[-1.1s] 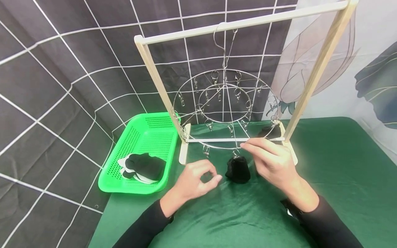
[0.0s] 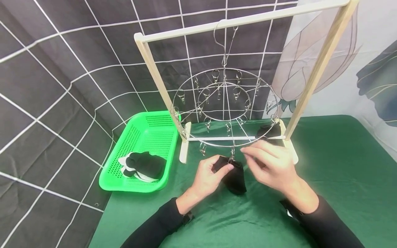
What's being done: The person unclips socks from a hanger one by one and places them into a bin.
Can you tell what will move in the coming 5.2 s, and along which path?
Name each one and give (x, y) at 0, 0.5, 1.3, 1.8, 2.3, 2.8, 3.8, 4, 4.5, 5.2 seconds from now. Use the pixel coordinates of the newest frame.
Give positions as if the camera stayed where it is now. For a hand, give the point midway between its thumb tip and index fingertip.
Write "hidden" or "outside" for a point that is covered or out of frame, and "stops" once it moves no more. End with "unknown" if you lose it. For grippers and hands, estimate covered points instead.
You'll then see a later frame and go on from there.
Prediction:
black sock: (233, 176) (235, 180) (198, 173) (149, 158) (147, 163) stops
left hand: (235, 166) (238, 167) (196, 160) (139, 145) (128, 146) (176, 139) (215, 146) (212, 145) (203, 141) (213, 179)
right hand: (247, 152) (232, 160) (235, 160) (234, 160) (233, 160) (233, 161) (235, 163) (254, 151) (264, 137) (259, 141)

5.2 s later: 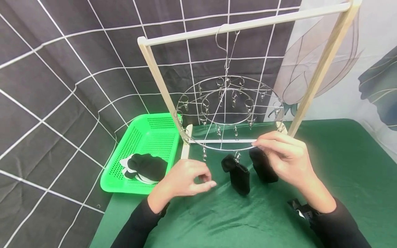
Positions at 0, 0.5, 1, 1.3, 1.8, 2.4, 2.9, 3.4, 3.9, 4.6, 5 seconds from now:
black sock: (238, 174) (229, 174) (230, 182) (230, 181) (236, 185) (237, 192) (198, 179) (153, 157) (148, 162) (146, 166) (146, 166)
left hand: (214, 182) (235, 176) (233, 175) (234, 175) (238, 176) (240, 187) (198, 169) (144, 149) (128, 153) (185, 146) (227, 152)
right hand: (261, 144) (254, 148) (255, 145) (253, 155) (234, 161) (239, 162) (240, 161) (238, 162) (238, 162) (236, 163) (234, 164)

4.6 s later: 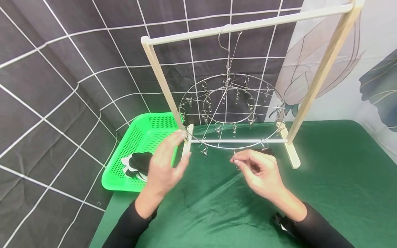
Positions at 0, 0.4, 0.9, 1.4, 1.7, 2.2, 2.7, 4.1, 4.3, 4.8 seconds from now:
black sock: (267, 154) (267, 154) (267, 154) (267, 154) (267, 154) (267, 154) (267, 154) (236, 179) (237, 178) (241, 183)
left hand: (188, 144) (229, 151) (229, 151) (219, 150) (212, 146) (207, 146) (220, 184) (236, 171) (237, 171) (240, 174)
right hand: (238, 162) (236, 162) (235, 163) (256, 150) (267, 139) (263, 143) (262, 143) (261, 151) (243, 159) (237, 162)

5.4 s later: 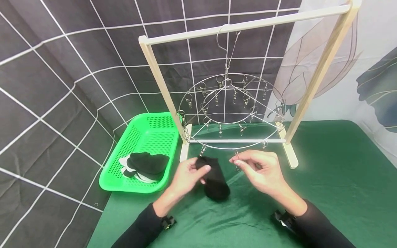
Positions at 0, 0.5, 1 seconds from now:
black sock: (214, 179) (158, 152) (152, 158)
left hand: (212, 167) (152, 144) (138, 151)

